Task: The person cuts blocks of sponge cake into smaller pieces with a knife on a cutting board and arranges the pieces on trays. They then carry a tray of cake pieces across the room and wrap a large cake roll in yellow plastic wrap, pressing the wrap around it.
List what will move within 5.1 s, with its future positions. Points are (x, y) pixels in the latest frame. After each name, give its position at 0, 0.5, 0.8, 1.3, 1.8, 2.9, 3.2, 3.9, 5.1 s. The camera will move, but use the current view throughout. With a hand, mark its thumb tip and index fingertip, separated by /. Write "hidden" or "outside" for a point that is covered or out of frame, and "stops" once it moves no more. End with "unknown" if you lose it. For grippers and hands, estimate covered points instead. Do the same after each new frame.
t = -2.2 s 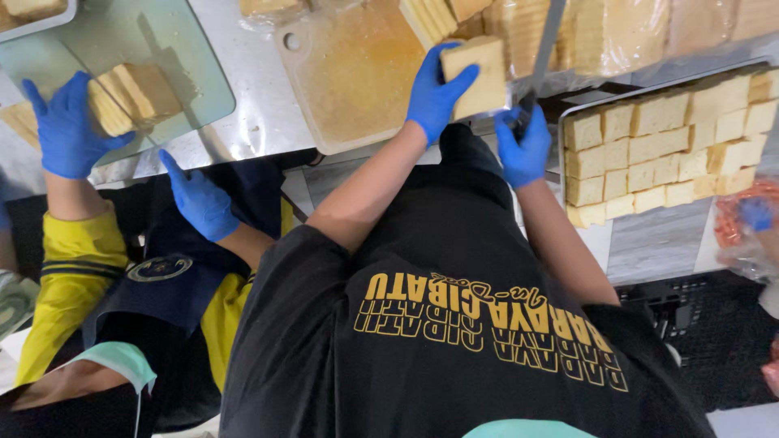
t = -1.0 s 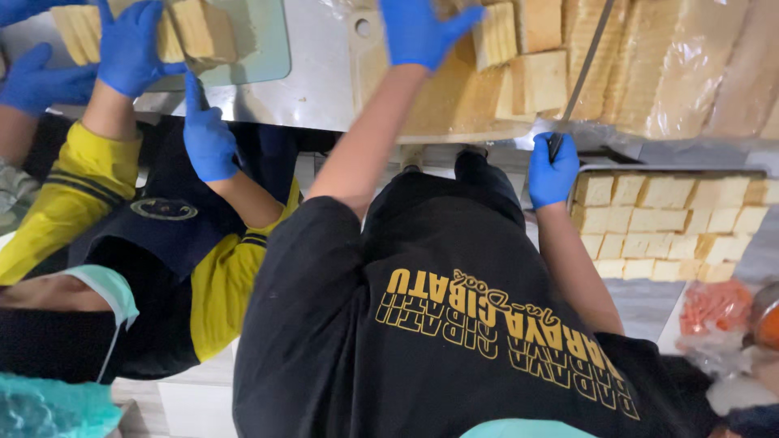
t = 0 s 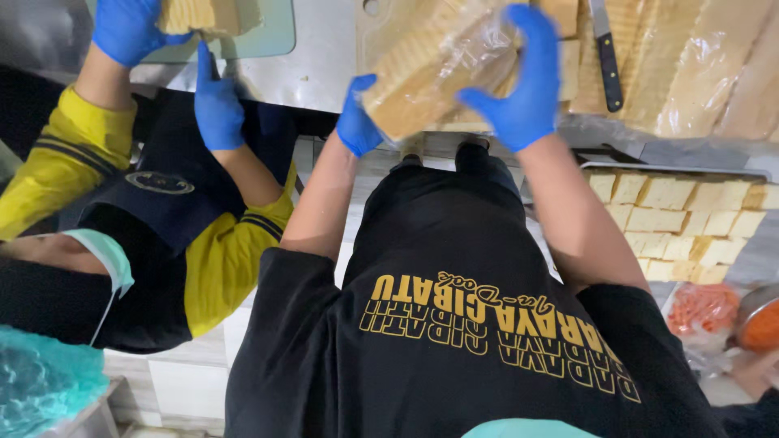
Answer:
ridged sponge cake loaf: (438, 67) (404, 56) (412, 65) (424, 70) (418, 86) (416, 90) (458, 104) (477, 162) (420, 64)
clear plastic loaf bag: (448, 63) (419, 67) (421, 73) (438, 79) (390, 93) (339, 105) (327, 106) (363, 155) hidden
left hand: (375, 76)/(412, 69) (382, 74)/(350, 65) (487, 116)/(474, 111) (507, 153)/(505, 146) (447, 56)/(430, 35) outside outside (377, 120)/(380, 120) unknown
right hand: (481, 81)/(524, 29) (512, 60)/(514, 65) (501, 97)/(499, 97) (480, 131)/(490, 114) (454, 112)/(482, 54) (479, 108)/(477, 69) (523, 123)/(512, 118) (547, 160)/(530, 137) (507, 66)/(466, 83)

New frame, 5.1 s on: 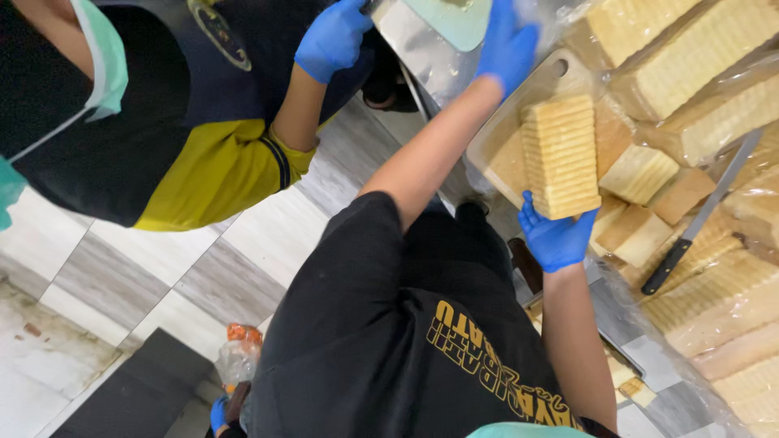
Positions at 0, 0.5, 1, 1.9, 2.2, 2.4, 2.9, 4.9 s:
ridged sponge cake loaf: (562, 156) (567, 156) (562, 153) (546, 153) stops
right hand: (597, 199)/(551, 180) (581, 207)/(549, 193) (597, 216)/(567, 201) (590, 193)/(592, 184) (586, 188)/(594, 173) (581, 188)/(592, 169) (570, 199)/(557, 186) (363, 308)/(363, 304)

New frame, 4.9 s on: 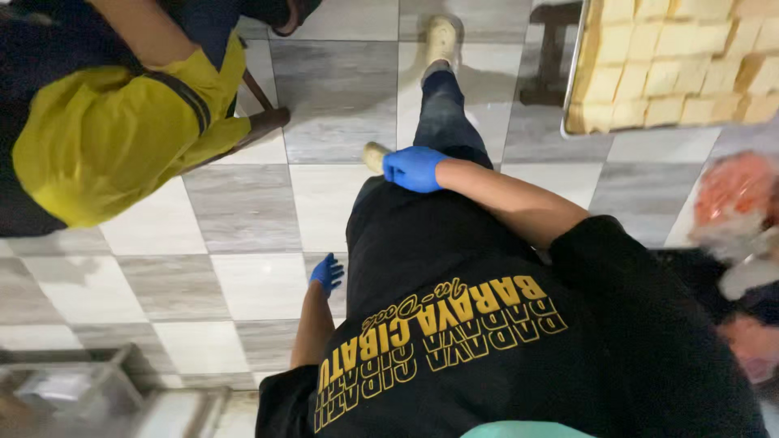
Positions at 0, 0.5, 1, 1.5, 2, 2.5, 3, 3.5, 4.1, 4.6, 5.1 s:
yellow roll of plastic wrap: hidden hidden hidden outside outside (453, 105) (359, 281) (297, 321) (48, 429) outside outside
left hand: (334, 242)/(345, 250) (364, 162)/(366, 160) (410, 216)/(395, 213) (418, 218)/(408, 216) (418, 203)/(409, 204) (397, 213)/(397, 216) (377, 266)/(385, 233) (330, 367)/(299, 332) outside outside outside
right hand: (395, 175)/(394, 174) (481, 159)/(482, 170) outside outside (511, 4)/(488, 3) (457, 103)/(477, 89) (388, 281)/(384, 264) (308, 336)/(285, 337) (8, 358)/outside outside outside

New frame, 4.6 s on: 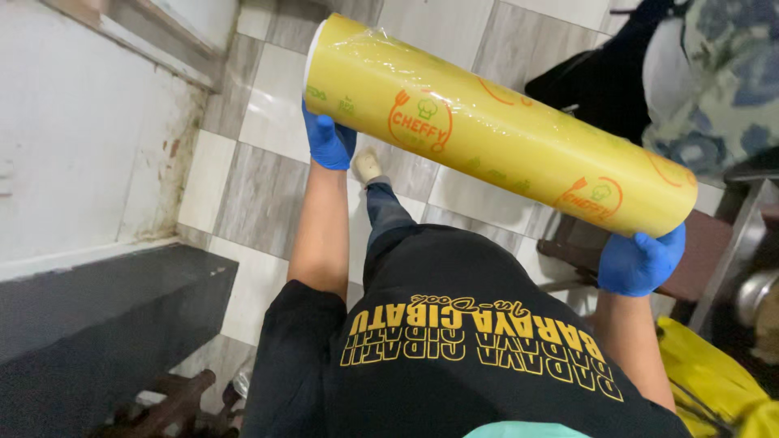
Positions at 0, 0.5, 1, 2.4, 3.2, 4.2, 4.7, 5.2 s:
yellow roll of plastic wrap: (497, 127) outside outside outside outside outside outside outside
left hand: (328, 119)/(329, 73) outside outside outside outside outside outside outside
right hand: (640, 232)/(662, 186) (567, 68)/(575, 52) outside outside outside outside outside outside

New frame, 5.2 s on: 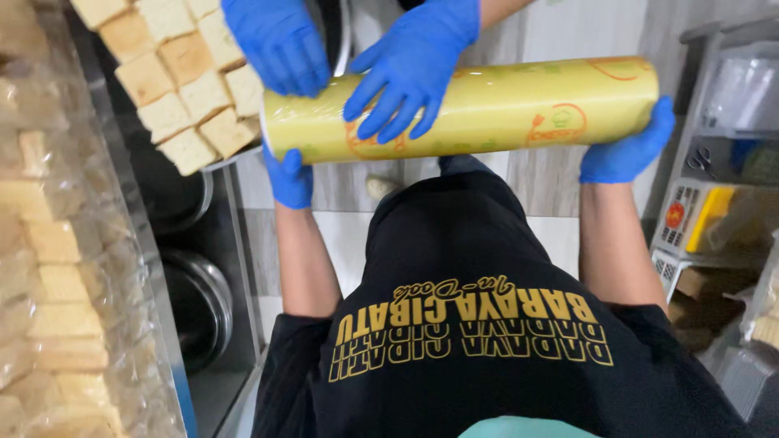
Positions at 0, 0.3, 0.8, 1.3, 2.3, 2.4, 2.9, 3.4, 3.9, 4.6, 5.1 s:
yellow roll of plastic wrap: (459, 109) (458, 104) (453, 104) (459, 110) (462, 124) (463, 128) (461, 151) (446, 165) (426, 184) (424, 185) (420, 175)
left hand: (295, 150)/(278, 108) (296, 149)/(273, 103) (293, 150)/(273, 101) (297, 155)/(275, 109) (248, 165)/(284, 117) (266, 158)/(293, 119) unknown
right hand: (666, 104)/(637, 77) (669, 93)/(634, 56) (665, 93)/(632, 65) (667, 104)/(631, 67) (661, 118)/(625, 85) (662, 121)/(628, 89) (657, 131)/(630, 107) (634, 139)/(639, 125) (517, 164)/(504, 152) (515, 165)/(519, 162) (520, 169)/(518, 166)

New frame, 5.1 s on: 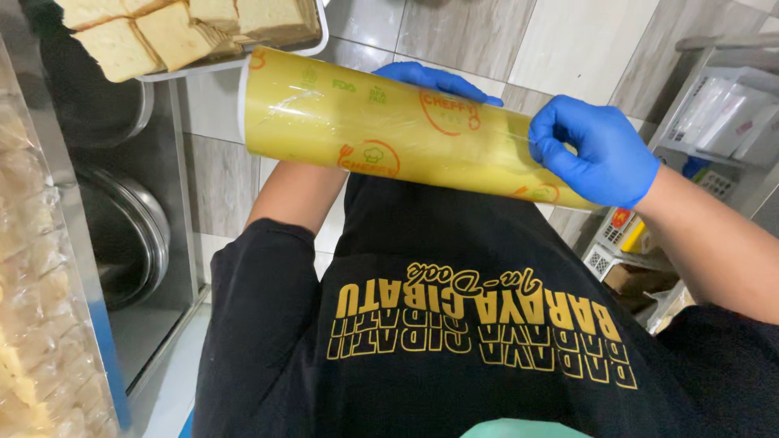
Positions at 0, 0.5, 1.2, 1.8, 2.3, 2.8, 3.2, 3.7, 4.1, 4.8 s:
yellow roll of plastic wrap: (422, 131) (440, 118) (451, 99) (459, 87) (439, 95) (426, 75) (410, 92) (434, 105) (381, 116) (326, 123)
right hand: (539, 147)/(537, 144) (559, 140)/(555, 138) (603, 162)/(622, 156) (634, 148)/(666, 110) (628, 118)/(623, 82) (637, 145)/(654, 78) (605, 170)/(619, 105) (648, 161)/(645, 91) (591, 133)/(574, 82) (462, 82)/(457, 81)

